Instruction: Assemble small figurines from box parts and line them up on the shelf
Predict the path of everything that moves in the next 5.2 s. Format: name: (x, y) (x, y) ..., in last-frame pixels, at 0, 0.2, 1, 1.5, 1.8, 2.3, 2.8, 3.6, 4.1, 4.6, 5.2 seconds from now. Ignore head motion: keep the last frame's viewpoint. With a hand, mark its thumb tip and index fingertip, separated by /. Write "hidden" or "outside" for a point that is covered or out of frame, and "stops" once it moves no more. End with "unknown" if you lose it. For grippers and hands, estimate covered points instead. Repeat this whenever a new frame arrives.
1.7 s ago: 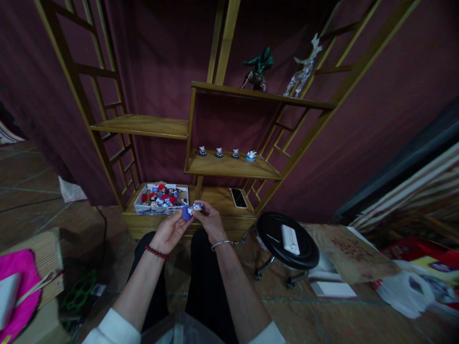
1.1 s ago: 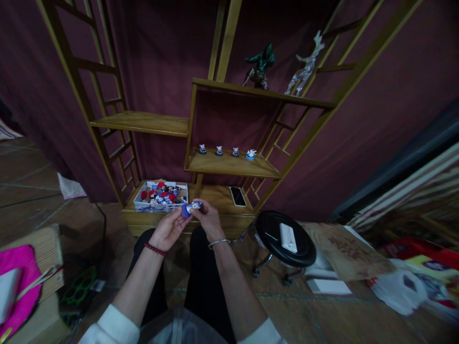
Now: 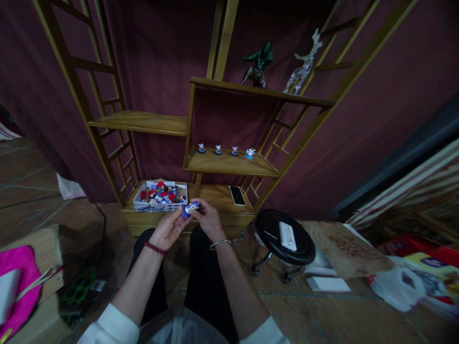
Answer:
small white figurine with purple base: (189, 208) (189, 209) (185, 217) (184, 218) (184, 218) (183, 217) (184, 216) (187, 213) stops
right hand: (191, 211)/(191, 202) (192, 211)/(191, 202) (190, 217)/(183, 209) (187, 218)/(180, 212) (186, 219)/(179, 213) (186, 219)/(180, 212) (187, 219)/(183, 211) (189, 214)/(188, 206) stops

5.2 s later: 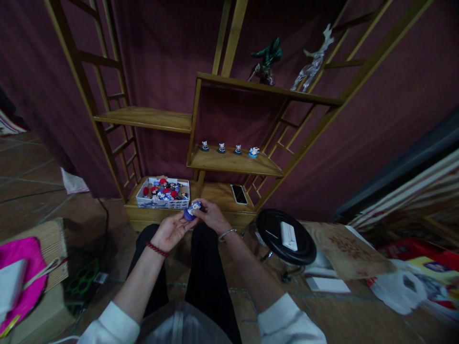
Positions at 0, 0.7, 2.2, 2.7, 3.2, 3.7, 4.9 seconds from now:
right hand: (192, 212)/(191, 204) (193, 213)/(191, 205) (193, 214)/(191, 207) (193, 213)/(190, 206) (191, 214)/(189, 207) (190, 216)/(188, 208) (189, 220)/(186, 213)

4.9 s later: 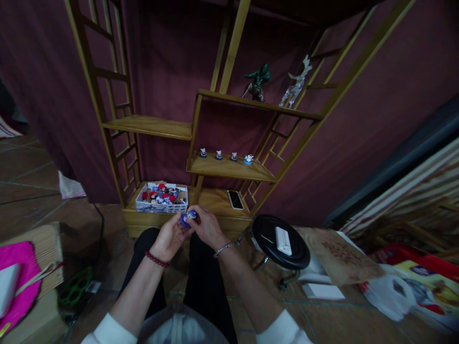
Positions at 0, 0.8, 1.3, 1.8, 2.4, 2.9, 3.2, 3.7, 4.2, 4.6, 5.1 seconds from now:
small white figurine with purple base: (188, 219) (180, 225) (186, 229) (189, 229) (186, 228) (183, 224) (184, 221) (186, 217) stops
left hand: (181, 213)/(187, 214) (174, 223)/(180, 222) (179, 227)/(186, 226) (183, 227)/(188, 223) (182, 226)/(187, 221) (178, 224)/(182, 218) (180, 222)/(184, 217) (183, 218)/(186, 214) stops
right hand: (189, 221)/(186, 213) (180, 229)/(178, 218) (187, 233)/(184, 221) (189, 233)/(186, 221) (188, 229)/(185, 219) (183, 226)/(179, 217) (186, 223)/(183, 213) (187, 219)/(186, 212) stops

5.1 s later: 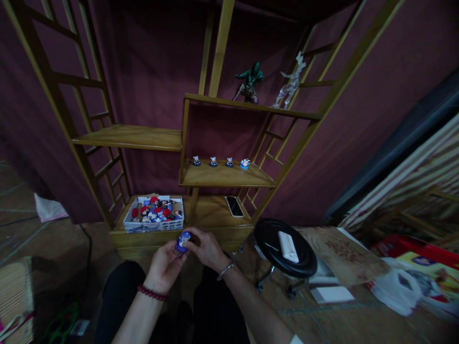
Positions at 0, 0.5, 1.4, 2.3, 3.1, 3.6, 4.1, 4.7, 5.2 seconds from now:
small white figurine with purple base: (183, 242) (183, 237) (188, 239) (192, 240) (191, 245) (188, 250) (180, 241) (197, 220) (205, 205)
left hand: (180, 244)/(182, 239) (179, 239)/(182, 234) (181, 244)/(185, 239) (186, 246)/(187, 240) (185, 252)/(187, 247) (182, 257)/(185, 253) (174, 249)/(176, 244) (191, 226)/(192, 222) (200, 211)/(201, 205)
right hand: (184, 244)/(182, 236) (185, 239)/(184, 230) (188, 242)/(187, 232) (192, 243)/(192, 236) (191, 247)/(192, 241) (187, 252)/(187, 244) (180, 244)/(180, 235) (197, 222)/(196, 216) (206, 206)/(206, 201)

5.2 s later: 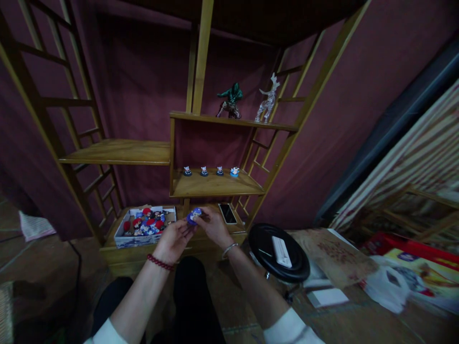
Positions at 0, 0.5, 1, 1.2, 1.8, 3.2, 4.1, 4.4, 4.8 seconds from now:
small white figurine with purple base: (194, 217) (198, 206) (199, 198) (199, 192) (195, 184) stops
left hand: (188, 224)/(189, 218) (192, 215)/(193, 209) (196, 207)/(195, 202) (198, 202)/(198, 196) (193, 194)/(193, 184) (194, 189)/(191, 187) (193, 190)/(190, 186) stops
right hand: (194, 218)/(195, 213) (199, 207)/(198, 203) (199, 200)/(198, 196) (198, 195)/(197, 189) (194, 185)/(193, 181) (194, 187)/(193, 182) (194, 188)/(195, 182) stops

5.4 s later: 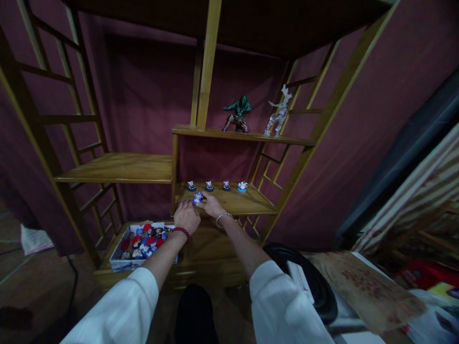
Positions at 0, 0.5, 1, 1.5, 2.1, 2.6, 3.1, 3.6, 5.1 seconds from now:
right hand: (196, 205)/(195, 196) (194, 200)/(194, 187) (193, 199)/(192, 184) (193, 199)/(192, 185) (193, 199)/(192, 188) (193, 197)/(192, 190) stops

